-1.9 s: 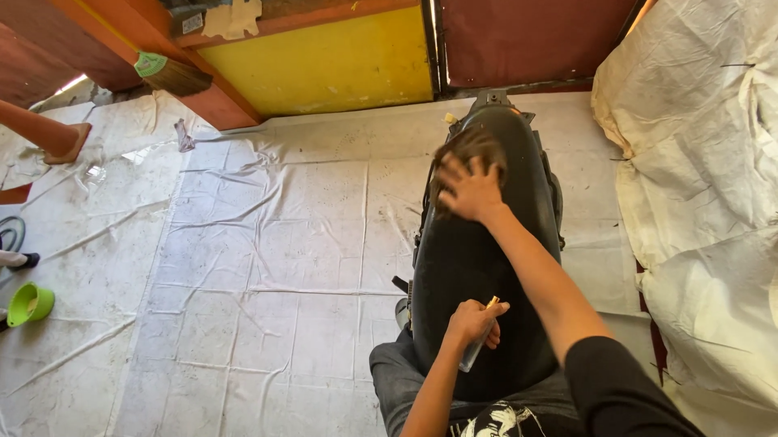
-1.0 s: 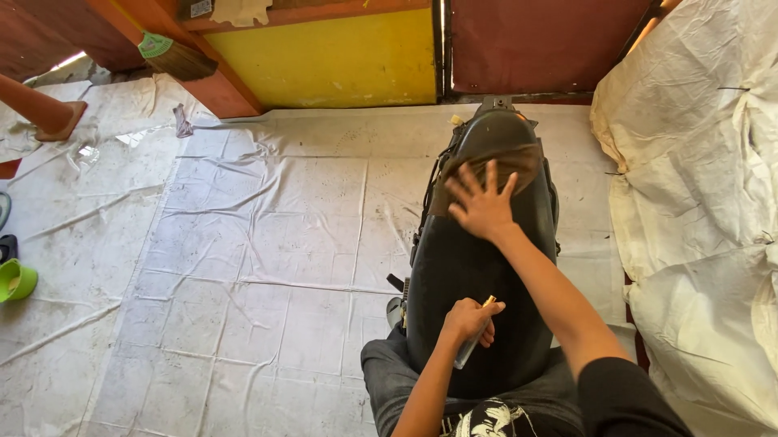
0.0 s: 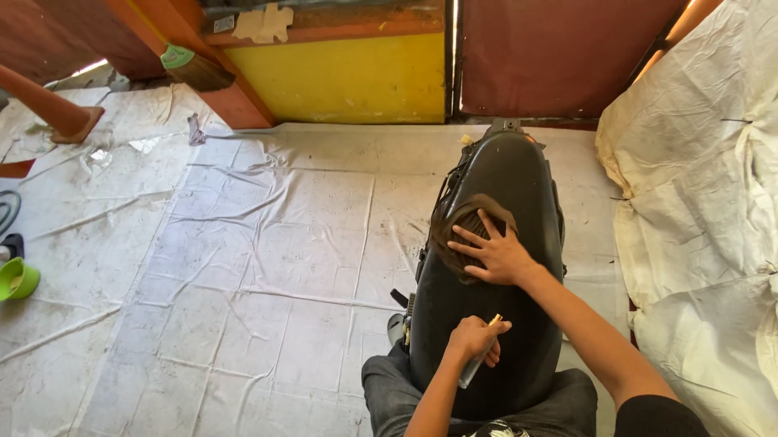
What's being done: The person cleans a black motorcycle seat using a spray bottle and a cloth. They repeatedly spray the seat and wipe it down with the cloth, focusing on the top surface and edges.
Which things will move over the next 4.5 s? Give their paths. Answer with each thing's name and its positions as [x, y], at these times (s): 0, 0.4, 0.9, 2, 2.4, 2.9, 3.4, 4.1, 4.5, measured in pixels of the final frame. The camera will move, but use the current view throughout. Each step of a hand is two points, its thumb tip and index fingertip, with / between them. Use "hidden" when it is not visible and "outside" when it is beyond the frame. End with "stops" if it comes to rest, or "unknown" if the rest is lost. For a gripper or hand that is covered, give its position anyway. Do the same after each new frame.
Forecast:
brown cloth: [472, 232] [482, 225] [489, 232] [498, 247] [493, 242] [495, 232] [500, 211] [472, 225] [470, 221]
right hand: [467, 269]/[451, 242] [460, 253]/[453, 229] [466, 272]/[455, 247] [511, 247]/[507, 220] [500, 247]/[494, 219] [500, 230]/[507, 201] [502, 213]/[514, 186] [477, 252]/[462, 237] [469, 246]/[455, 232]

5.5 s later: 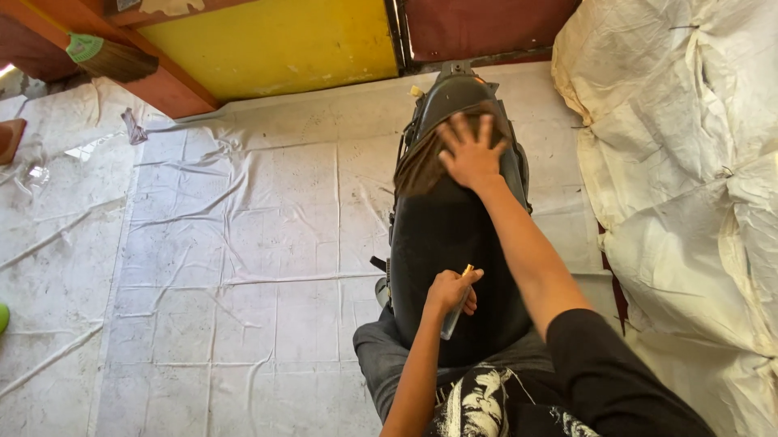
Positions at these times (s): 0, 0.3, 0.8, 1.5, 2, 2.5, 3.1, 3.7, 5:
brown cloth: [445, 148] [433, 152] [441, 149] [439, 158] [460, 153] [463, 164] [459, 147] [449, 161] [443, 172]
right hand: [442, 154]/[440, 129] [428, 186]/[414, 171] [434, 172]/[426, 148] [430, 197]/[416, 183] [441, 196]/[432, 176] [452, 195]/[443, 187] [455, 157]/[459, 135] [445, 200]/[432, 180] [433, 204]/[425, 180]

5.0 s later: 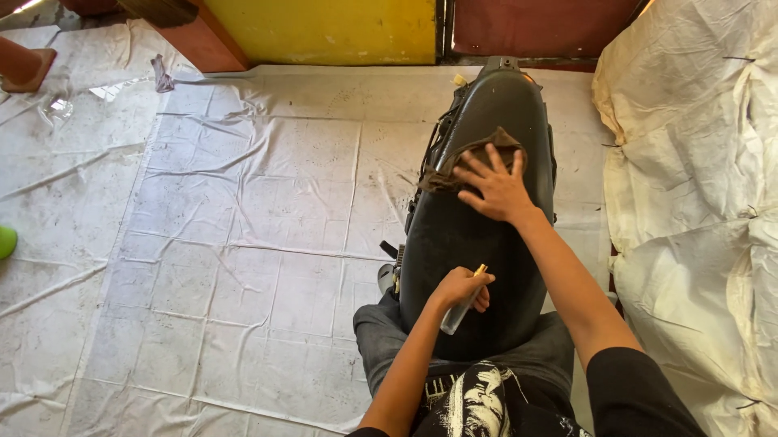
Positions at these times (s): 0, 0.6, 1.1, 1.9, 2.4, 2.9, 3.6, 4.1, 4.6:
brown cloth: [477, 164] [487, 171] [519, 116] [506, 135] [522, 124] [512, 135] [502, 142] [512, 136] [501, 132]
small clear spray bottle with gold nozzle: [463, 301] [423, 190] [411, 117] [458, 133] [466, 248] [459, 267] [453, 273] [450, 274] [444, 274]
left hand: [491, 280]/[486, 298] [440, 188]/[431, 187] [425, 117]/[420, 113] [467, 136]/[461, 130] [485, 253]/[477, 264] [481, 268]/[473, 278] [475, 273]/[465, 282] stops
right hand: [461, 195]/[456, 170] [519, 156]/[524, 144] [593, 76]/[603, 70] [534, 125]/[536, 104] [490, 136]/[495, 104] [482, 152]/[486, 124] [469, 156]/[480, 127] [479, 153]/[482, 122] [494, 142]/[508, 108]

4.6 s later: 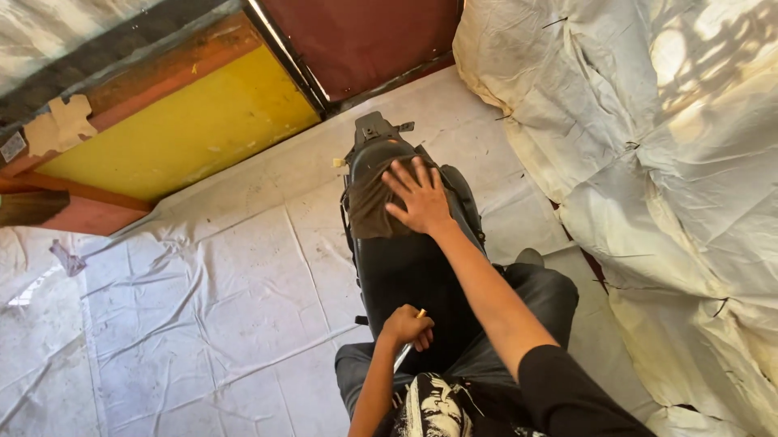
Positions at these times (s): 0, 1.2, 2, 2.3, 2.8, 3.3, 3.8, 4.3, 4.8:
brown cloth: [389, 198] [386, 192] [383, 193] [380, 192] [377, 173] [380, 181] [378, 194] [374, 185] [376, 183]
small clear spray bottle with gold nozzle: [407, 342] [398, 336] [396, 336] [395, 338] [398, 336] [391, 337] stops
left hand: [430, 326]/[431, 339] [411, 302]/[416, 313] [416, 304]/[417, 318] [415, 306]/[416, 320] [411, 302]/[416, 315] [403, 300]/[409, 315] stops
right hand: [388, 209]/[383, 175] [385, 200]/[382, 171] [384, 201]/[374, 179] [381, 202]/[368, 182] [385, 186]/[387, 156] [367, 200]/[359, 179] [362, 222]/[343, 211] [377, 201]/[365, 181] [379, 189]/[376, 162]

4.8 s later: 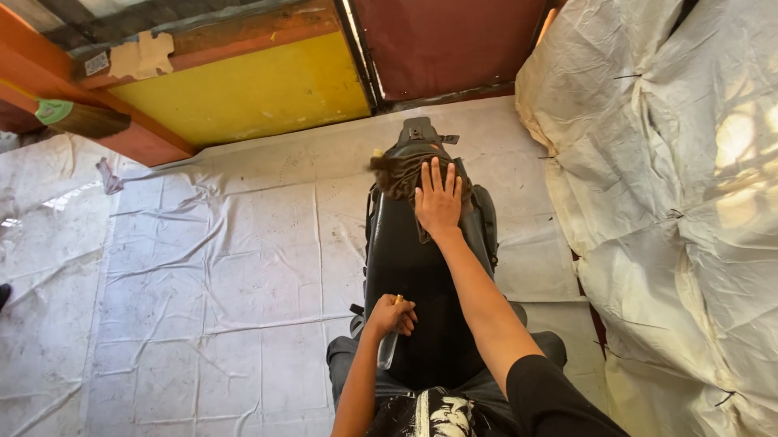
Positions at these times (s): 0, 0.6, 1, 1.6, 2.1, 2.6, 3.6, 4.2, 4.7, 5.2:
brown cloth: [417, 182] [413, 208] [417, 184] [415, 178] [425, 179] [420, 211] [426, 225] [423, 246] [427, 238] [433, 220]
right hand: [418, 188]/[422, 162] [394, 224]/[382, 207] [393, 201]/[389, 178] [384, 201]/[379, 184] [425, 217]/[409, 199] [429, 236]/[416, 218] [424, 258]/[421, 230] [421, 276]/[420, 254] [422, 245]/[422, 218] [409, 238]/[404, 217]

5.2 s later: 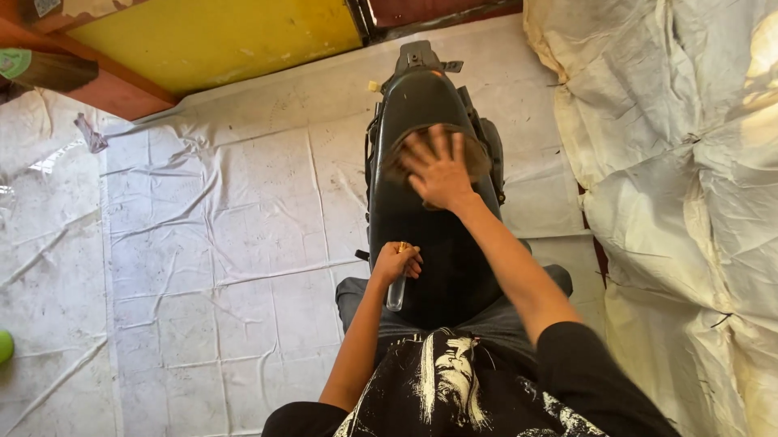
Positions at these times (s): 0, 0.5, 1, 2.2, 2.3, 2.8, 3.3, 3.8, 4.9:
brown cloth: [434, 158] [413, 158] [412, 145] [418, 173] [430, 173] [436, 169] [434, 168] [424, 123] [425, 131]
small clear spray bottle with gold nozzle: [397, 279] [399, 282] [399, 284] [376, 225] [374, 181] [357, 171] [340, 175] [376, 174] [386, 260]
left hand: [417, 250]/[417, 259] [419, 252]/[419, 262] [419, 252]/[419, 264] [385, 190]/[382, 191] [388, 162]/[379, 148] [372, 144]/[367, 146] [357, 141]/[350, 145] [395, 159]/[382, 156] [412, 236]/[408, 246]
right hand: [409, 179]/[403, 156] [396, 180]/[382, 165] [397, 143]/[397, 112] [435, 204]/[429, 181] [478, 162]/[493, 147] [495, 152]/[493, 143] [512, 111]/[499, 101] [434, 119]/[438, 102] [401, 122]/[410, 91]

